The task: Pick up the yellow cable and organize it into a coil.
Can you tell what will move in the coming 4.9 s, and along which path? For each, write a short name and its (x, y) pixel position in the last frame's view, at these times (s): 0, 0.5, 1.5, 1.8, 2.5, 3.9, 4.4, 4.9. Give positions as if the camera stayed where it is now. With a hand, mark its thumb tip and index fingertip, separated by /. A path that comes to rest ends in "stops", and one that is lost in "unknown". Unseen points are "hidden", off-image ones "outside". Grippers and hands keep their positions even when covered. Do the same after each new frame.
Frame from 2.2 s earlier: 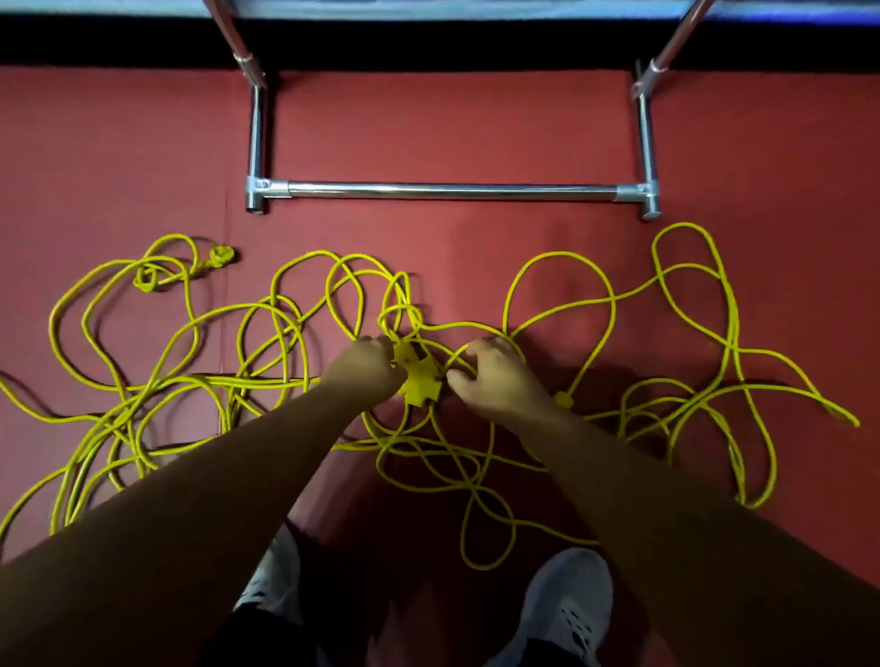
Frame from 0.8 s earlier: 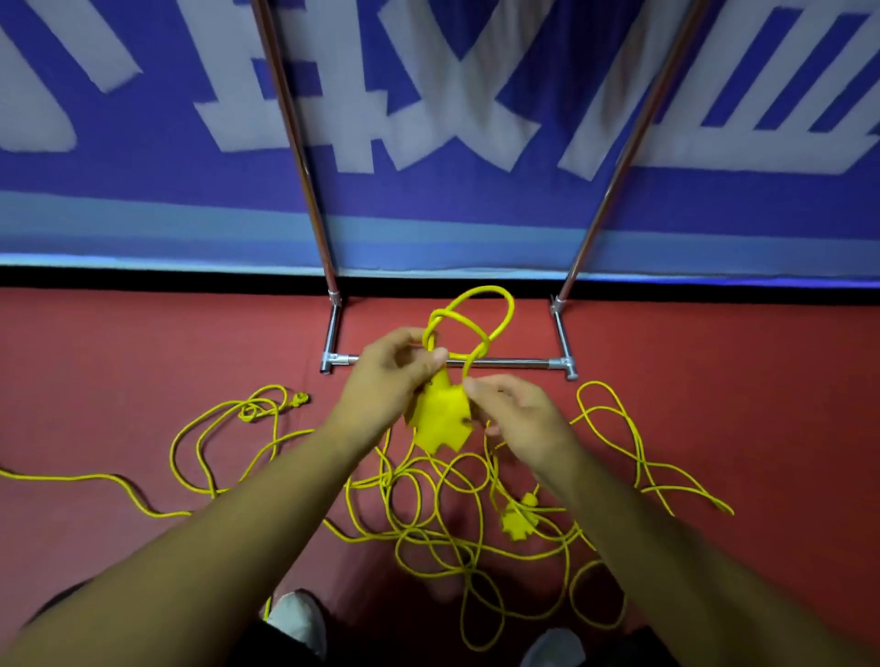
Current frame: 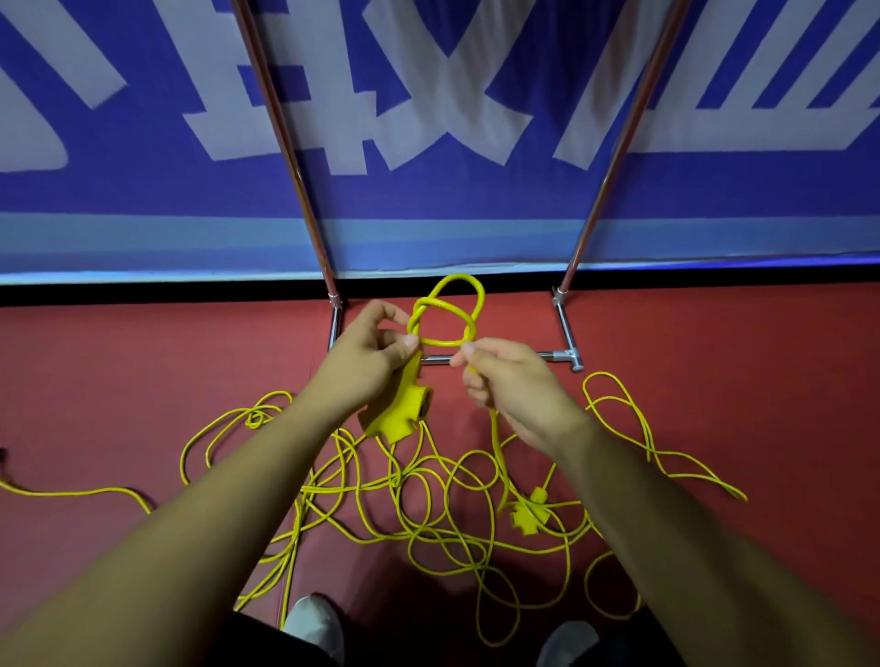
yellow extension cable with multi-socket head: (399, 406) (348, 405) (336, 404) (344, 419) (354, 416) (398, 445) (400, 394) (394, 344)
left hand: (413, 337)/(408, 328) (400, 316)/(380, 329) (372, 318)/(372, 334) (391, 332)/(398, 347) (409, 332)/(407, 351) (428, 371)/(446, 359) (368, 290)/(379, 305) (356, 272)/(359, 249)
right hand: (462, 344)/(452, 361) (456, 358)/(449, 377) (522, 333)/(515, 344) (477, 375)/(478, 361) (469, 338)/(467, 349) (491, 322)/(478, 335) (472, 363)/(472, 372) (455, 379)/(448, 393)

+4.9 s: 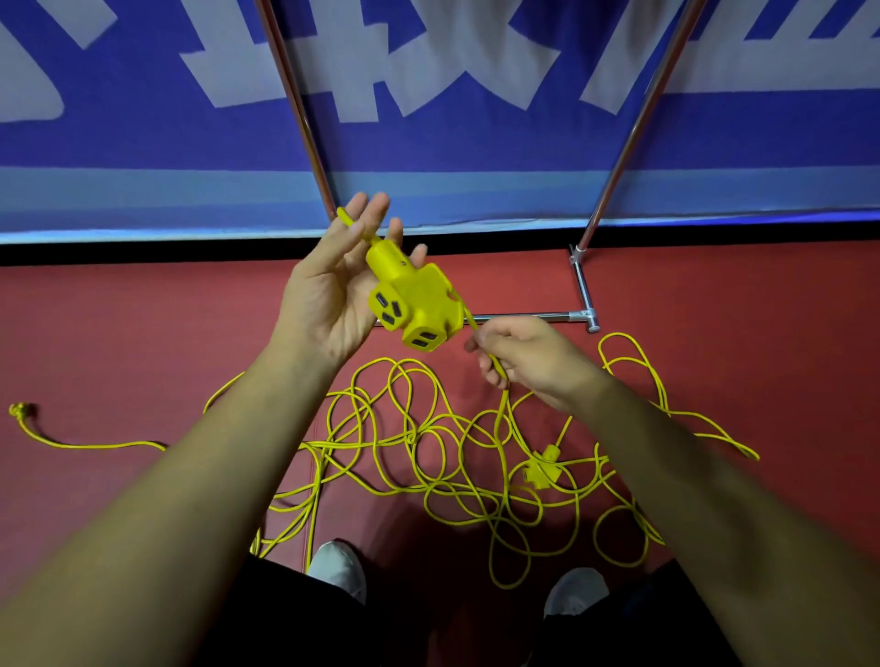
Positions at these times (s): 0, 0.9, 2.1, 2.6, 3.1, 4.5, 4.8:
yellow extension cable with multi-socket head: (415, 303) (376, 300) (396, 385) (396, 345) (385, 320) (412, 330) (414, 325)
left hand: (376, 227)/(378, 201) (359, 223)/(326, 158) (466, 357)/(468, 328) (417, 272)/(428, 279) (363, 241)/(389, 242) (368, 247)/(396, 262) (365, 244)/(396, 256)
right hand: (476, 339)/(470, 353) (518, 327)/(513, 321) (464, 347)/(468, 353) (505, 336)/(505, 348) (475, 350)/(461, 352) (471, 359)/(460, 366) (455, 346)/(448, 352)

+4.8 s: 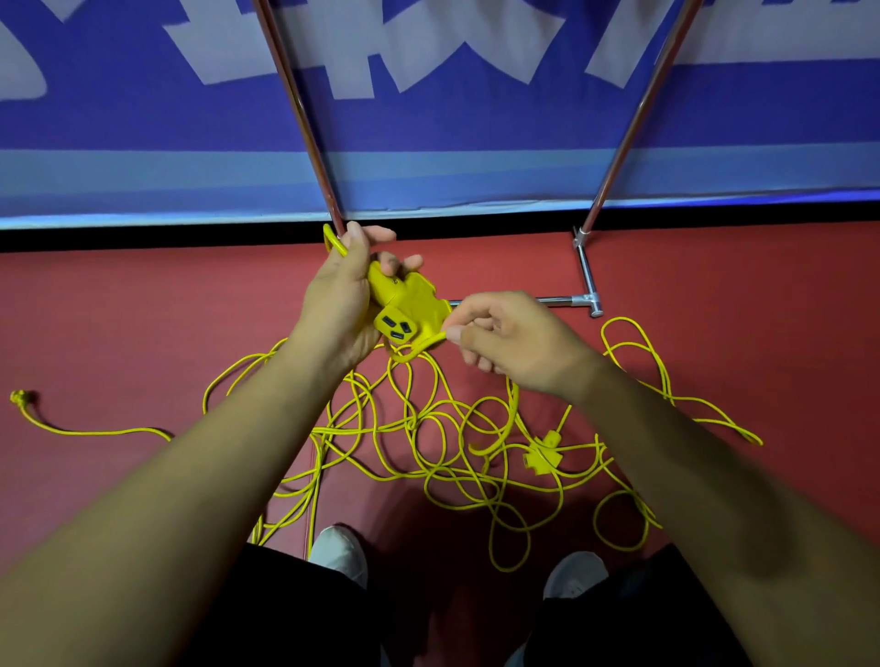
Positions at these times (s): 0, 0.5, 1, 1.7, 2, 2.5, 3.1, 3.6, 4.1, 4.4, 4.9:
yellow extension cable with multi-socket head: (410, 311) (411, 319) (411, 387) (384, 406) (389, 405) (412, 383) (465, 385) (469, 364) (484, 363) (505, 320) (487, 308)
left hand: (358, 226)/(390, 238) (402, 233)/(416, 249) (470, 341)/(470, 320) (435, 376)/(431, 366) (445, 372)/(435, 360) (458, 303)/(445, 317) (441, 311)/(448, 321) (434, 276)/(430, 296) (445, 302)/(457, 284) (461, 313)/(462, 279) (480, 285)/(467, 262)
right hand: (451, 332)/(445, 338) (456, 318)/(451, 324) (453, 346)/(478, 325) (489, 330)/(461, 293) (464, 332)/(460, 333) (470, 297)/(467, 305) (479, 295)/(466, 313) (489, 291)/(487, 302) (510, 262)/(502, 274) (537, 260)/(525, 268) (527, 261)/(511, 266)

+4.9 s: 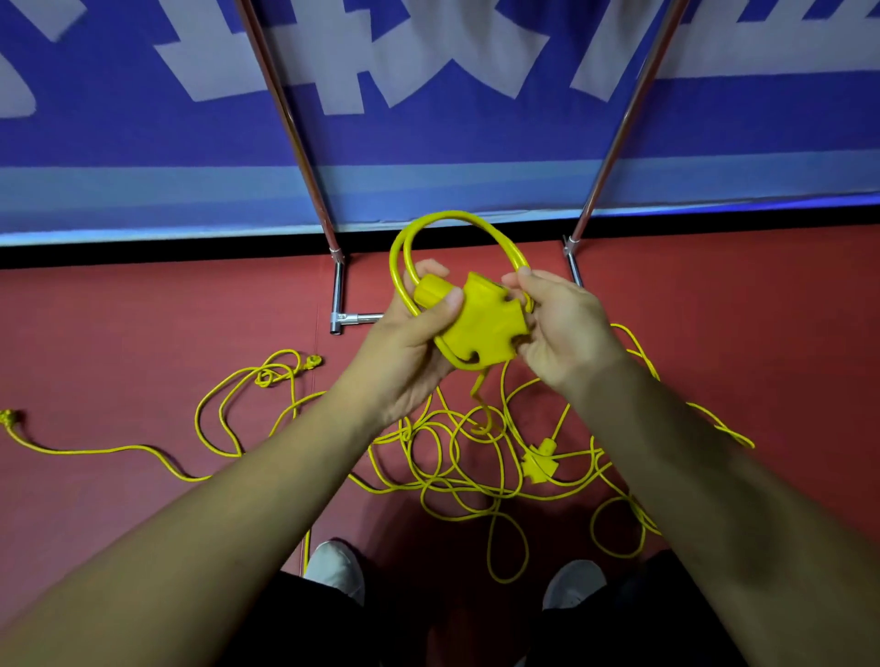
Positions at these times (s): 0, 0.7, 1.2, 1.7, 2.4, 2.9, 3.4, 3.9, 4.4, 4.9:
yellow extension cable with multi-socket head: (478, 320) (396, 268) (377, 252) (378, 254) (409, 367) (417, 396) (411, 376) (431, 360) (410, 324) (408, 326)
left hand: (471, 299)/(458, 276) (391, 221)/(420, 229) (361, 210)/(384, 208) (360, 220)/(372, 221) (432, 336)/(434, 343) unknown
right hand: (517, 273)/(501, 278) (483, 291)/(474, 289) (442, 327)/(421, 309) (436, 359)/(443, 362) (452, 325)/(469, 317) (456, 303)/(458, 284) (459, 286)/(448, 312) (477, 272)/(470, 305) (469, 298)/(459, 302) (475, 305)/(495, 321)

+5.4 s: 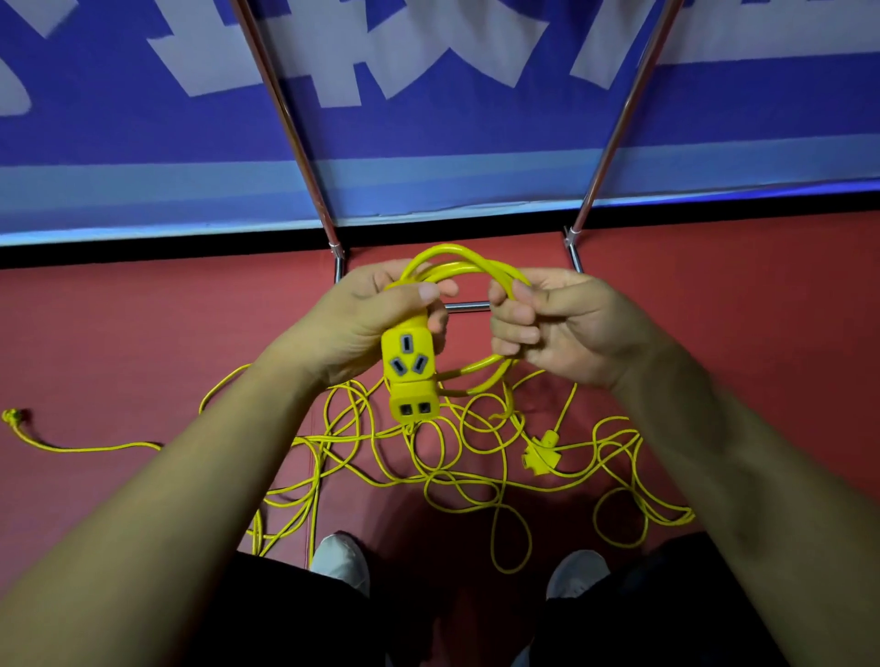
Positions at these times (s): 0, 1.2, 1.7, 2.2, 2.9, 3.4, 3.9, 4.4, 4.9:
yellow extension cable with multi-socket head: (411, 363) (370, 266) (373, 281) (411, 359) (423, 365) (404, 286) (378, 261) (378, 267) (404, 320)
left hand: (444, 295)/(453, 297) (331, 202)/(347, 220) (378, 221)/(337, 242) (443, 271)/(401, 308) (452, 288)/(445, 322) (375, 220)/(394, 241) (337, 208)/(355, 210) (355, 212)/(349, 213) (427, 276)/(399, 273)
right hand: (507, 290)/(488, 302) (466, 366)/(458, 370) (429, 416)/(391, 380) (474, 297)/(478, 280) (484, 277)/(487, 272) (474, 326)/(460, 321) (446, 352)/(427, 367) (417, 379)/(403, 396) (439, 379)/(409, 379)

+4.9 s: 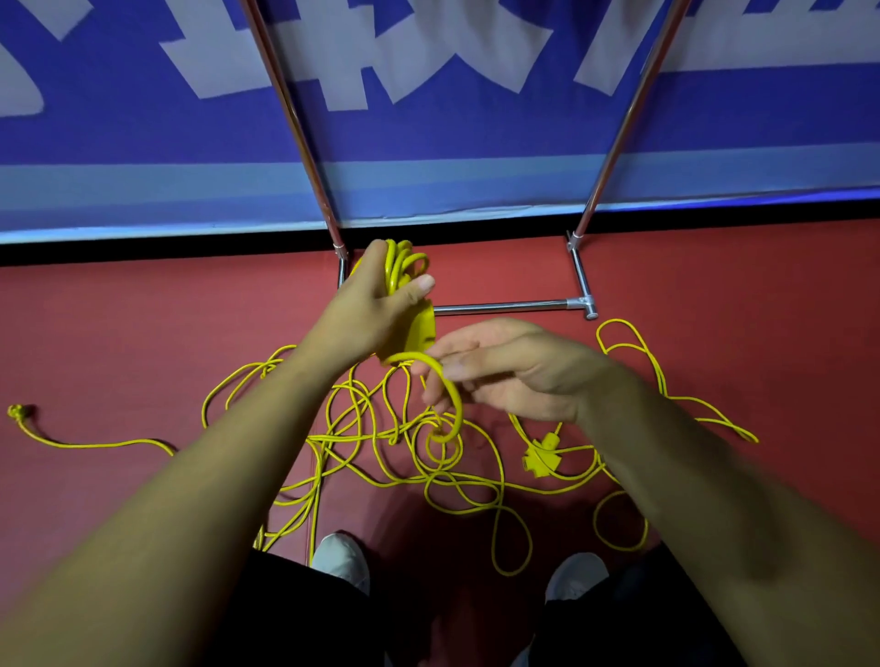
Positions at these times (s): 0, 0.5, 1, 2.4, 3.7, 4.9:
yellow extension cable with multi-socket head: (408, 319) (411, 361) (383, 309) (341, 248) (389, 304) (360, 263)
left hand: (432, 277)/(404, 274) (459, 345)/(417, 317) (394, 322)/(385, 301) (300, 198)/(330, 198) (409, 267)/(389, 273) (299, 192)/(343, 214)
right hand: (443, 377)/(413, 377) (471, 319)/(478, 296) (492, 351)/(490, 358) (459, 345)/(460, 351) (431, 353)/(407, 353) (476, 345)/(479, 346)

